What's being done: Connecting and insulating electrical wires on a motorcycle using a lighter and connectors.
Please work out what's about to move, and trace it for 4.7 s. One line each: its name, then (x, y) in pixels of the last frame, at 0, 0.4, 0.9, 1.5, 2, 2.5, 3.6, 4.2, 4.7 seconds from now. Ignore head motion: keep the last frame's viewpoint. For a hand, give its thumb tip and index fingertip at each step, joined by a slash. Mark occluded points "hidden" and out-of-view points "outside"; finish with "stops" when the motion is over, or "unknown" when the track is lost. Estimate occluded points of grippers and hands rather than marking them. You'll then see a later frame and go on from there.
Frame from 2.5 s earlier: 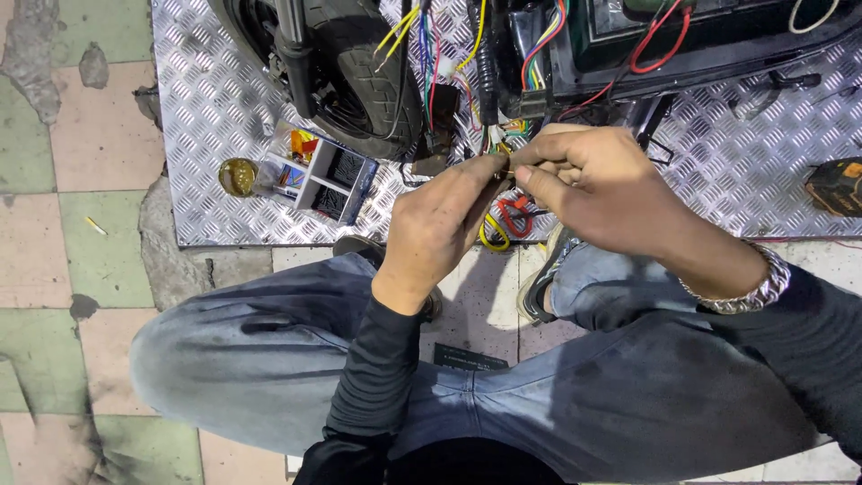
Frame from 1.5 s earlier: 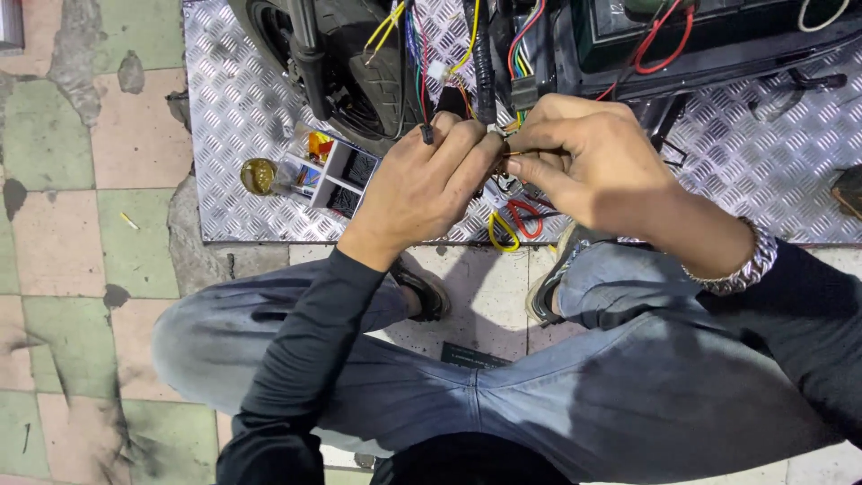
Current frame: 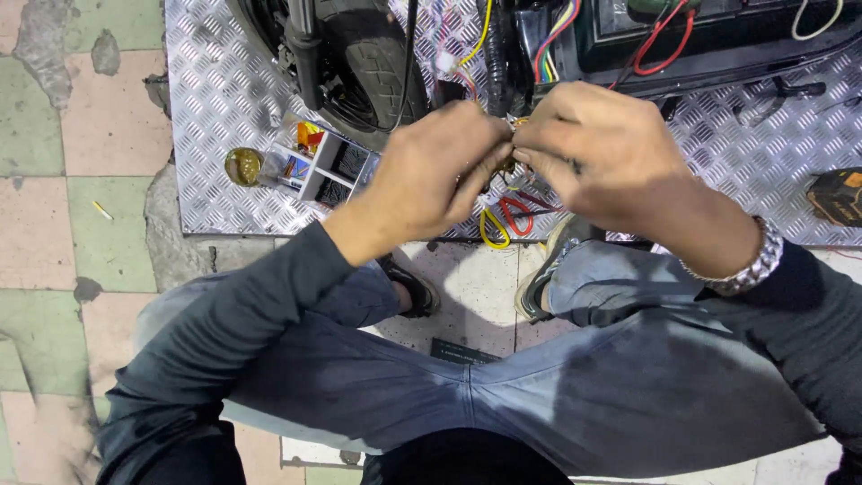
thin wires with stripped copper ends: (512, 148) (522, 155) (518, 155) (512, 153) (521, 167) (532, 172) stops
left hand: (493, 157)/(505, 139) (500, 162)/(508, 150) (500, 158)/(500, 146) (497, 165)/(505, 138) (504, 177)/(514, 151) (515, 178)/(519, 161) (514, 178)/(526, 163) (517, 186)/(521, 173) (516, 181)/(522, 170)
right hand: (526, 150)/(521, 141) (537, 163)/(529, 150) (531, 165)/(527, 153) (529, 160)/(526, 156) (546, 168)/(538, 161) (566, 187)/(546, 173) (563, 172)/(556, 166) (568, 175)/(557, 172) (566, 186)/(554, 173)

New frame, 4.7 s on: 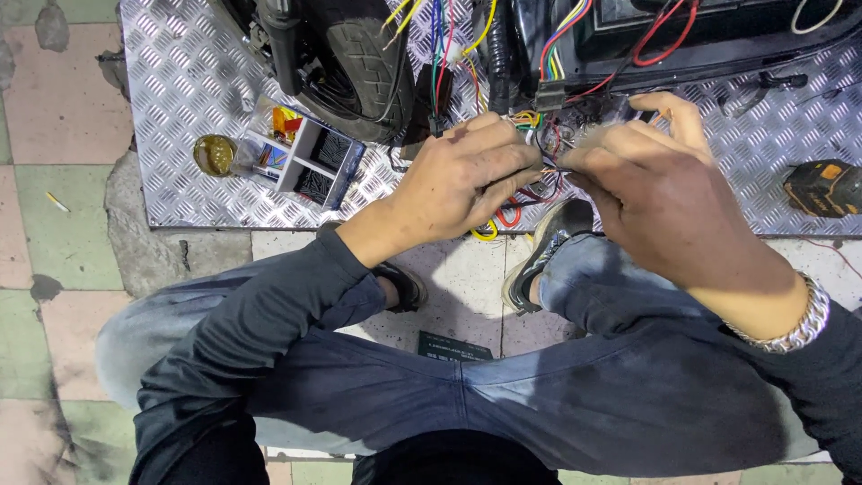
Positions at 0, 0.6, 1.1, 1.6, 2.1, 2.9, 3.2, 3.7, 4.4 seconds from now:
right hand: (579, 181)/(568, 168) (574, 175)/(565, 166) (570, 175)/(570, 172) (568, 176)/(564, 172) (570, 181)/(565, 169) (569, 180)/(565, 174) (567, 178)/(563, 174) (567, 177)/(561, 172) (560, 193)/(535, 150)

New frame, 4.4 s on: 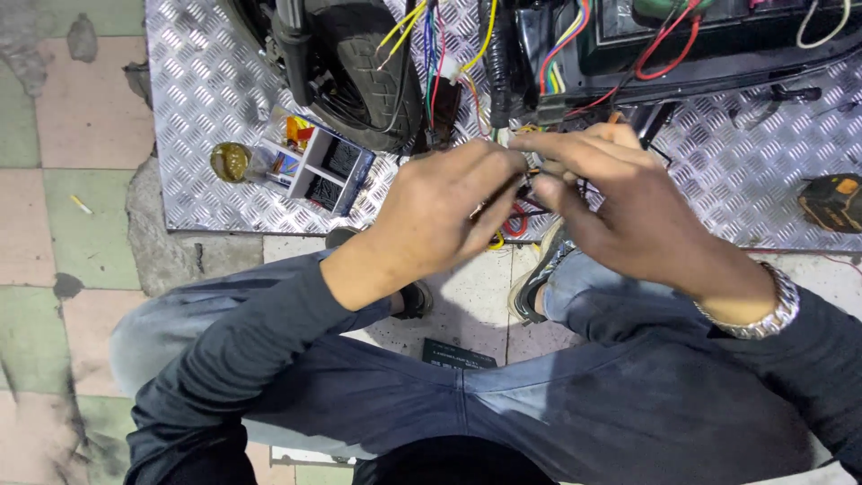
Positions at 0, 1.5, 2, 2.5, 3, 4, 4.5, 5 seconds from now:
thin wires with stripped copper ends: (531, 168) (515, 173) (512, 204) (509, 208) (517, 204) stops
left hand: (509, 191)/(522, 165) (483, 213)/(470, 204) (497, 205)/(514, 209) (506, 199)/(514, 209) (501, 200)/(512, 198) (509, 203)/(515, 201) (509, 201)/(516, 192) (503, 201)/(505, 201)
right hand: (544, 194)/(518, 152) (545, 200)/(540, 186) (506, 228)/(498, 226) (501, 236)/(511, 219) (519, 215)/(529, 209) (530, 222)/(550, 205) (528, 217)/(541, 210) (528, 217)/(542, 214)

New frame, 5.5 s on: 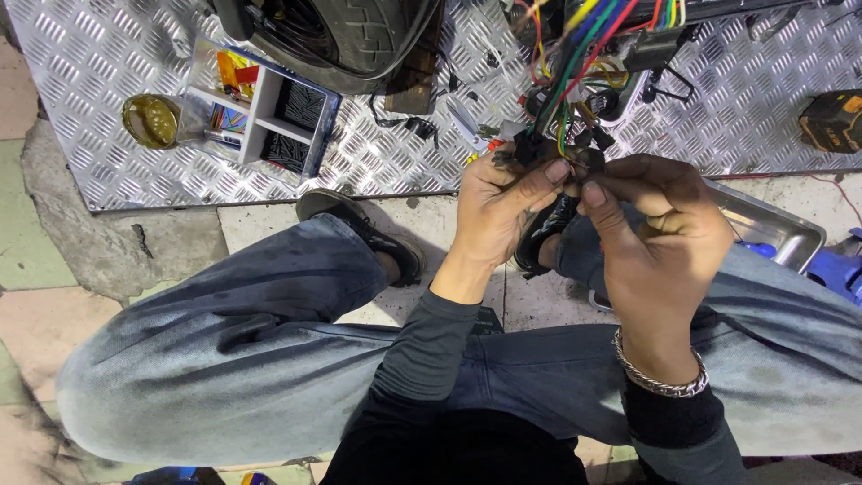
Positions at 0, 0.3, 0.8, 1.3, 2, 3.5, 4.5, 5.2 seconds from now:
thin wires with stripped copper ends: (572, 170) (572, 170) (567, 170) (568, 170) (544, 152) (537, 151) (536, 158) (534, 138)
left hand: (553, 175)/(552, 175) (553, 175)/(556, 172) (550, 176)/(539, 170) (548, 194)/(526, 201) (522, 166)/(519, 151) (515, 171)/(526, 146) (515, 174)/(519, 135) (506, 159)/(510, 118)
right hand: (585, 192)/(608, 186) (585, 193)/(615, 182) (579, 187)/(596, 186) (577, 194)/(591, 165) (564, 163)/(563, 139) (559, 179)/(549, 136) (557, 175)/(559, 152) (554, 146)/(558, 130)

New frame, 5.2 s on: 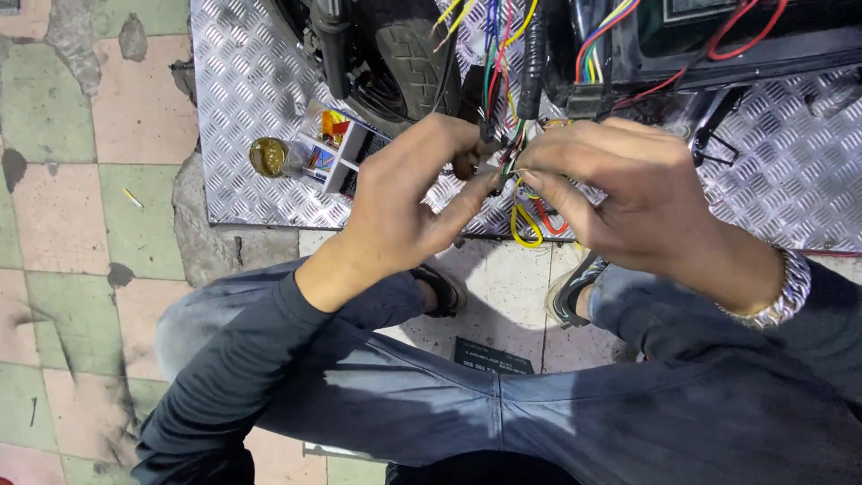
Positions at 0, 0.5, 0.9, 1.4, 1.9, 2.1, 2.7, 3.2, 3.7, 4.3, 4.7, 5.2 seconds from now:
thin wires with stripped copper ends: (510, 170) (515, 168) (520, 177) (515, 178) (532, 198) (539, 204) (586, 161) (590, 163) (603, 169) (590, 163) (590, 169) (582, 170)
left hand: (489, 183)/(486, 151) (496, 181)/(508, 163) (505, 190)/(501, 183) (503, 190)/(507, 185) (519, 202)/(520, 191) (520, 198)/(526, 196) (505, 204)/(511, 156) (573, 185)/(578, 162) (590, 188)/(592, 162) (570, 175)/(575, 151) (566, 181)/(573, 160) (561, 185)/(564, 159)
right hand: (533, 180)/(530, 166) (533, 184)/(530, 172) (538, 185)/(537, 172) (535, 189)/(526, 175) (551, 218)/(545, 200) (551, 229)/(547, 220) (608, 187)/(595, 201) (606, 170)/(599, 173) (622, 173)/(620, 163) (622, 190)/(628, 168) (624, 182)/(628, 163) (605, 180)/(615, 174)

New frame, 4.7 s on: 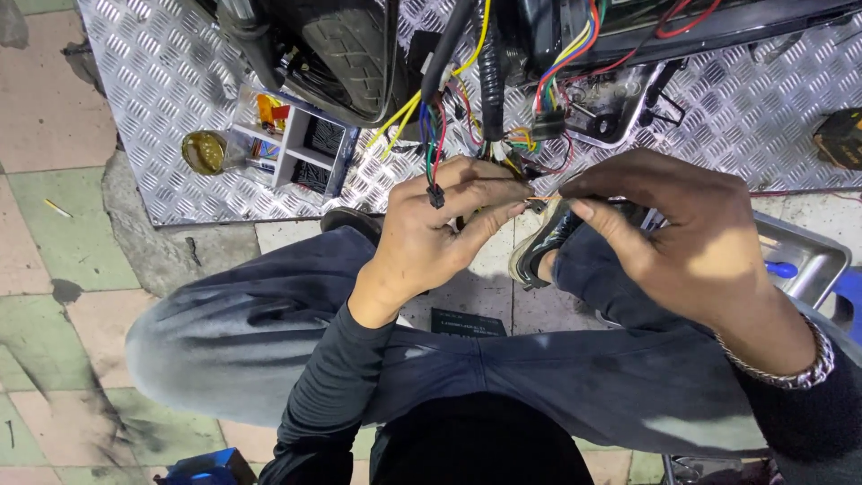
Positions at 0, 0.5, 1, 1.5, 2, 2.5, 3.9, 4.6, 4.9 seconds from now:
thin wires with stripped copper ends: (541, 199) (533, 199) (531, 201) (527, 199) (524, 198) (524, 201) (518, 201) (525, 195) (524, 194)
left hand: (519, 212)/(524, 195) (514, 215)/(515, 194) (517, 219)/(507, 198) (513, 214)/(515, 192) (505, 213)/(506, 189) (510, 217)/(503, 192) (504, 217)/(503, 195) stops
right hand: (575, 210)/(577, 190) (556, 206)/(565, 200) (543, 211)/(555, 205) (532, 200)/(552, 204) (539, 199)/(547, 198) (534, 204)/(548, 205) (532, 196)/(527, 200) (541, 196)/(541, 189) (540, 195)/(544, 190)

